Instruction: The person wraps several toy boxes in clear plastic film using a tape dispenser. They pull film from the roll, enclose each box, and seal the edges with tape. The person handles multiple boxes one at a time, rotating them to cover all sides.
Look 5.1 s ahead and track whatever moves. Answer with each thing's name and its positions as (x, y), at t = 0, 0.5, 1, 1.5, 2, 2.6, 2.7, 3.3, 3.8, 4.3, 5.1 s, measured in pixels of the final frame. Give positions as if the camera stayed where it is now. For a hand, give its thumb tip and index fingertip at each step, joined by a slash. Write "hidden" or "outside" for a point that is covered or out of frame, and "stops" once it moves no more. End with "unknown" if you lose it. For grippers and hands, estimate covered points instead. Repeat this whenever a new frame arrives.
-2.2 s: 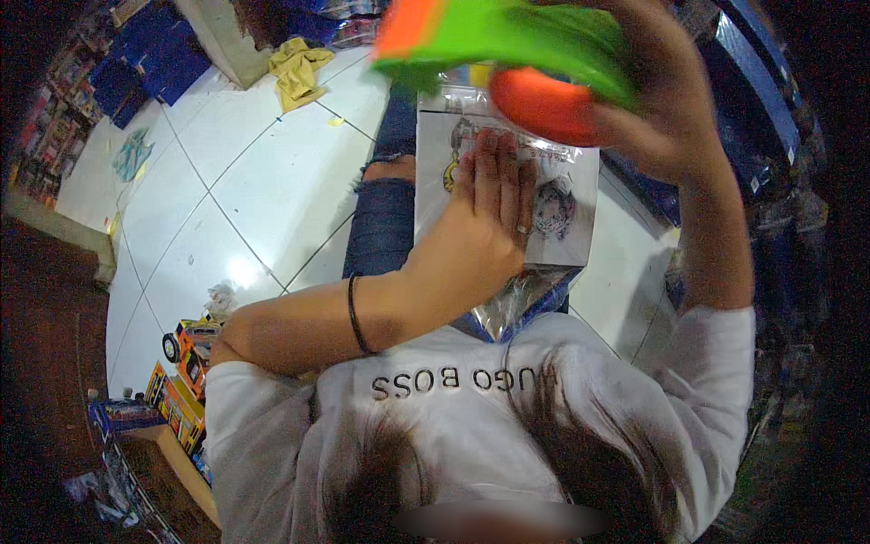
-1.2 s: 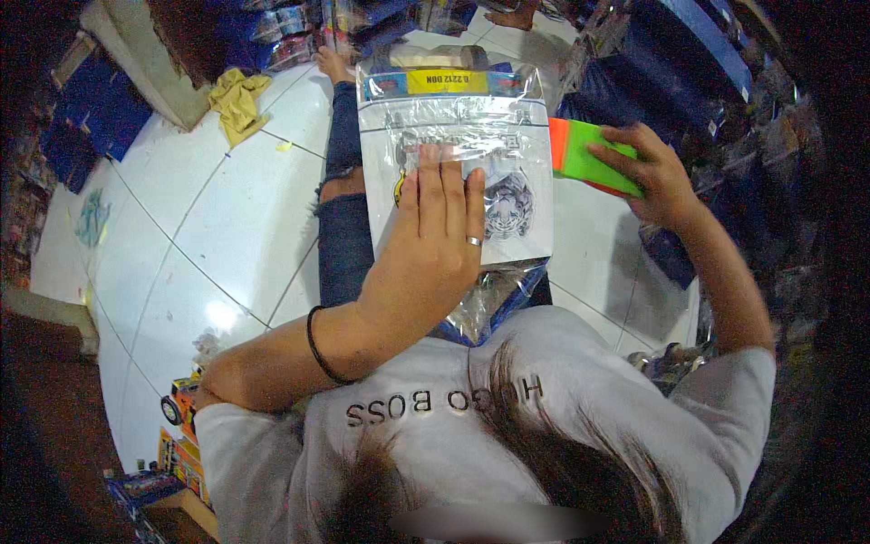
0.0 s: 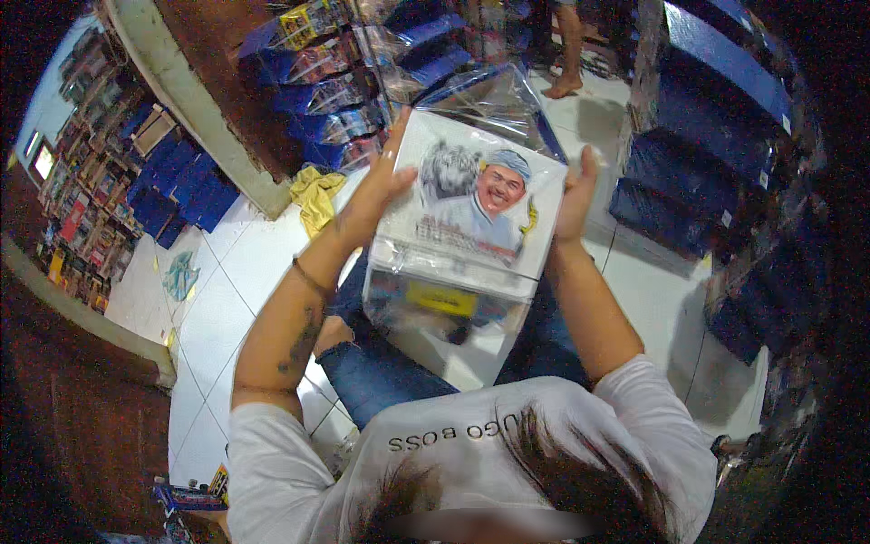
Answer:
green and orange tape dispenser: hidden hidden hidden hidden hidden hidden hidden hidden hidden (317, 310) (364, 246)
toy truck box in clear plastic film: (465, 211) (490, 274) (489, 283) (494, 293) (499, 309) (498, 308) (496, 308) (495, 297) (499, 277) (517, 294) (513, 278)
left hand: (423, 174)/(410, 121) (392, 319)/(363, 215) (415, 322)/(331, 204) (452, 360)/(452, 272) (482, 385)/(437, 264) (471, 356)/(423, 238) (494, 398)/(471, 276) (526, 398)/(502, 295) (532, 403)/(505, 280) (539, 381)/(515, 268) (540, 377)/(519, 281)
right hand: (589, 144)/(529, 127) (480, 137)/(483, 85) (432, 47)/(447, 22) (543, 444)/(499, 338) (508, 452)/(482, 348) (505, 421)/(488, 315) (531, 461)/(499, 332) (588, 373)/(585, 294) (619, 278)/(626, 268) (478, 247)/(391, 191) (487, 178)/(424, 159)

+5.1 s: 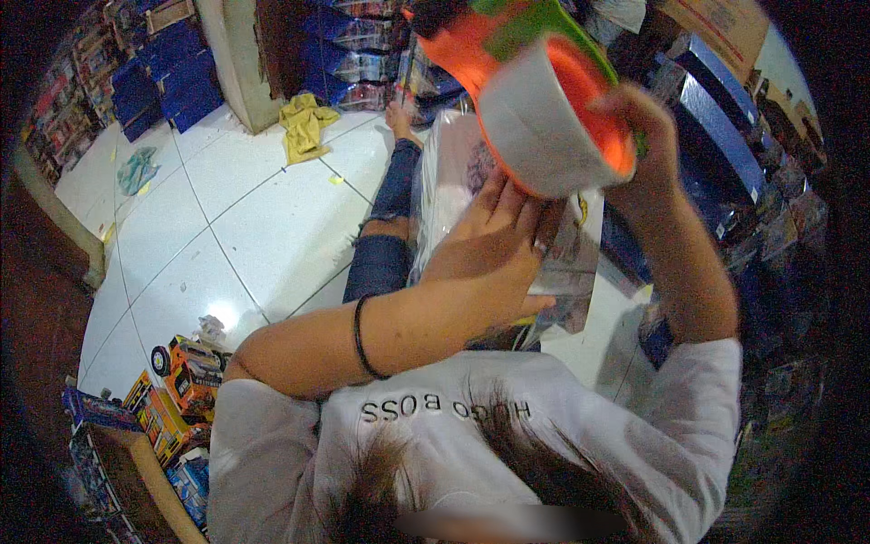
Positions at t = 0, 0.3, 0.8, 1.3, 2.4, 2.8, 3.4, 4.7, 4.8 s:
green and orange tape dispenser: (530, 88) (568, 88) (570, 98) (570, 89) (574, 83) (590, 88) (597, 94) (656, 241) (590, 295)
left hand: (541, 298)/(555, 197) (529, 278)/(549, 200) (500, 86)/(499, 36) (510, 68)/(501, 38) (353, 37)/(348, 34) (322, 107)/(328, 91) (251, 129)/(262, 138) (233, 165)/(404, 176) (301, 169)/(482, 275)
right hand: (594, 97)/(543, 75) (616, 132)/(565, 97) (613, 133)/(565, 101) (615, 130)/(562, 94) (619, 130)/(572, 104) (628, 129)/(595, 108) (632, 136)/(599, 109) (663, 266)/(655, 249) (603, 303)/(595, 297)

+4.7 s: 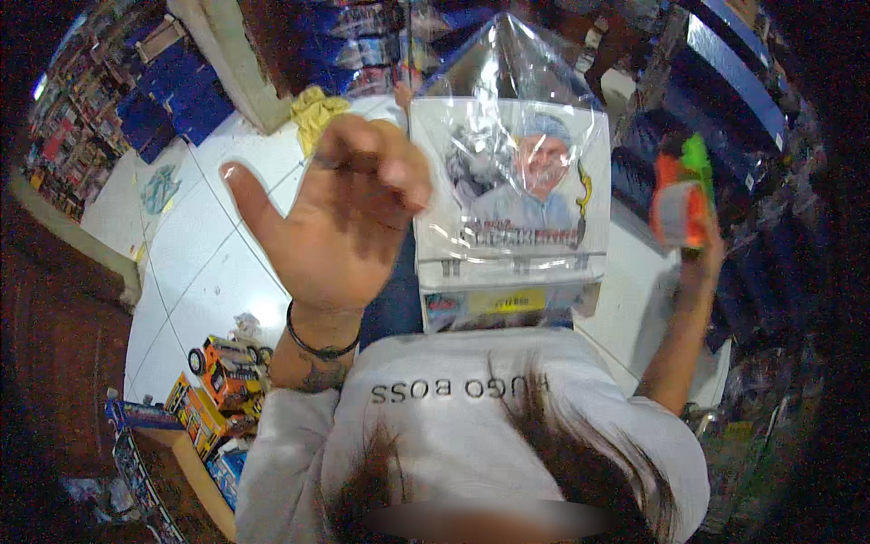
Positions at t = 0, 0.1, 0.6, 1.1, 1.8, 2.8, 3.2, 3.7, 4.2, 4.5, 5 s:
green and orange tape dispenser: (682, 197) (622, 259) (598, 309) (598, 309) (598, 309) (598, 309) (598, 309) (647, 196) (284, 195) (320, 170) (680, 210)
toy truck box in clear plastic film: (508, 190) (508, 190) (508, 190) (508, 190) (508, 190) (521, 207) (507, 210) (512, 178) (515, 202) (514, 215) (501, 190)
left hand: (218, 176)/(363, 158) (277, 168)/(454, 248) (481, 192)/(567, 339) (507, 218)/(555, 305) (467, 226)/(405, 65) (507, 285)/(525, 132) (523, 344)/(534, 212) (534, 271)/(546, 162) (540, 282)/(545, 174) (549, 268)/(553, 168) (514, 311)/(531, 195)
right hand: (693, 224)/(683, 206) (636, 266)/(629, 261) (634, 238)/(659, 204) (556, 255)/(566, 232) (664, 207)/(671, 202) (496, 315)/(494, 203) (604, 273)/(634, 255) (663, 200)/(654, 184) (570, 143)/(494, 55) (643, 161)/(582, 94) (720, 255)/(701, 211)

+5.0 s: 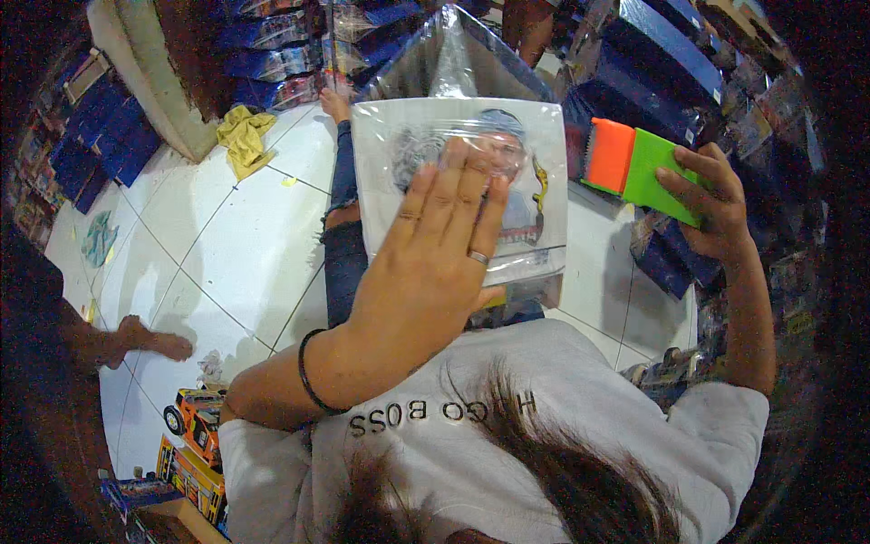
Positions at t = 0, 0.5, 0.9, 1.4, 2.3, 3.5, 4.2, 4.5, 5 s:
green and orange tape dispenser: (646, 170) (562, 236) (528, 245) (538, 248) stops
toy truck box in clear plastic film: (459, 177) (460, 173) (520, 169) (399, 199) (332, 177) (311, 189) (297, 177) stops
left hand: (492, 297)/(494, 177) (478, 326)/(480, 229) (535, 287)/(561, 174) (341, 61)/(300, 32) (453, 220)/(450, 167) (251, 184)/(239, 168) (238, 137)/(240, 138) (236, 137)/(249, 140) (244, 142)/(241, 145)
right hand: (681, 205)/(659, 168) (569, 244)/(561, 230) (528, 246)/(538, 233) (498, 111)/(458, 89) (312, 94)/(308, 110) (283, 130)/(295, 119) (261, 124)/(267, 115) (234, 116)/(235, 101) (260, 134)/(262, 122)

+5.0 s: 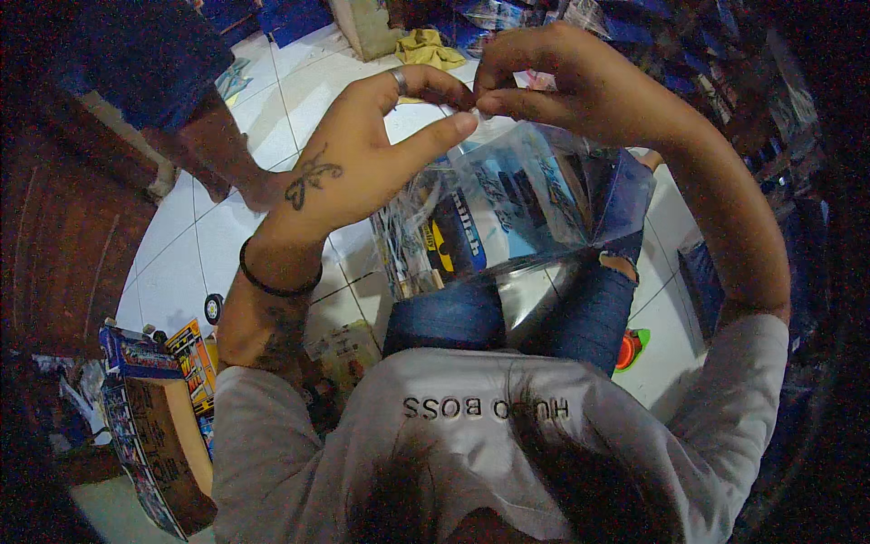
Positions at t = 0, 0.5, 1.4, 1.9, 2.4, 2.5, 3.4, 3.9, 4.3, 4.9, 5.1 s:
toy truck box in clear plastic film: (506, 211) (496, 217) (520, 238) (512, 248) (517, 224) (518, 224) (500, 223) (518, 216) (499, 231) stops
left hand: (467, 121)/(456, 115) (466, 124)/(466, 134) (424, 157)/(418, 159) (437, 164)/(427, 156) (470, 160)/(457, 152) (464, 169)/(452, 158) (468, 146)/(467, 148) (468, 178)/(458, 170) (416, 197)/(406, 177) (465, 163)/(461, 157) (474, 190)/(462, 177)
right hand: (489, 120)/(495, 104) (501, 129)/(494, 99) (459, 175)/(461, 152) (472, 182)/(469, 158) (509, 159)/(514, 143) (533, 149)/(539, 132) (505, 158)/(505, 139) (564, 148)/(564, 121) (501, 184)/(502, 168) (506, 178)/(499, 158) (520, 175)/(521, 160)

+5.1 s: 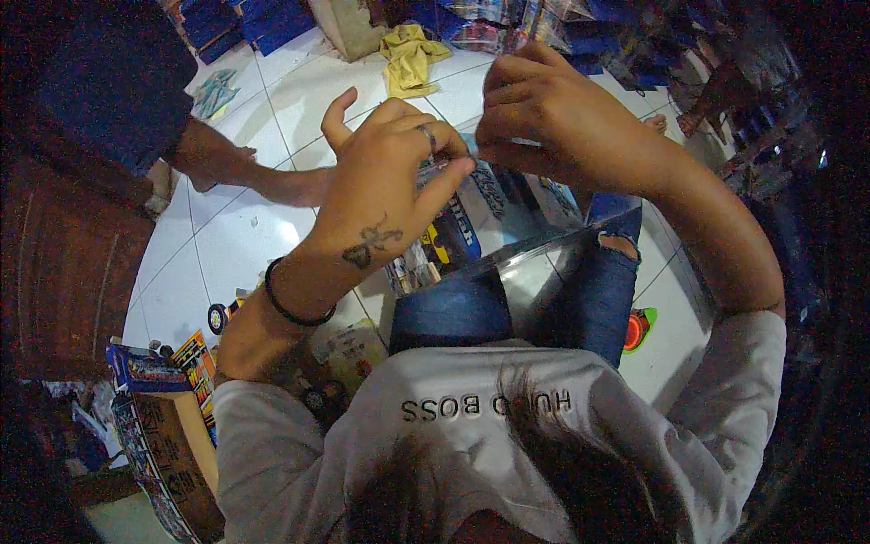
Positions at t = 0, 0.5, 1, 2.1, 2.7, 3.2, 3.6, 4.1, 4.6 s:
toy truck box in clear plastic film: (499, 214) (492, 213) (497, 214) (503, 209) (503, 210) (526, 199) (526, 219) (522, 205) (504, 196)
left hand: (465, 175)/(452, 163) (421, 199)/(413, 193) (461, 177)/(454, 165) (454, 197)/(443, 190) (492, 154)/(483, 131) (464, 133)/(453, 128) (469, 123)/(458, 125) (465, 122)/(447, 124) (449, 84)/(459, 95)
right hand: (511, 158)/(511, 142) (507, 174)/(504, 158) (506, 167)/(504, 154) (510, 176)/(499, 153) (529, 152)/(508, 113) (499, 119)/(499, 107) (488, 109)/(498, 97) (484, 85)/(492, 104) (505, 104)/(498, 77)

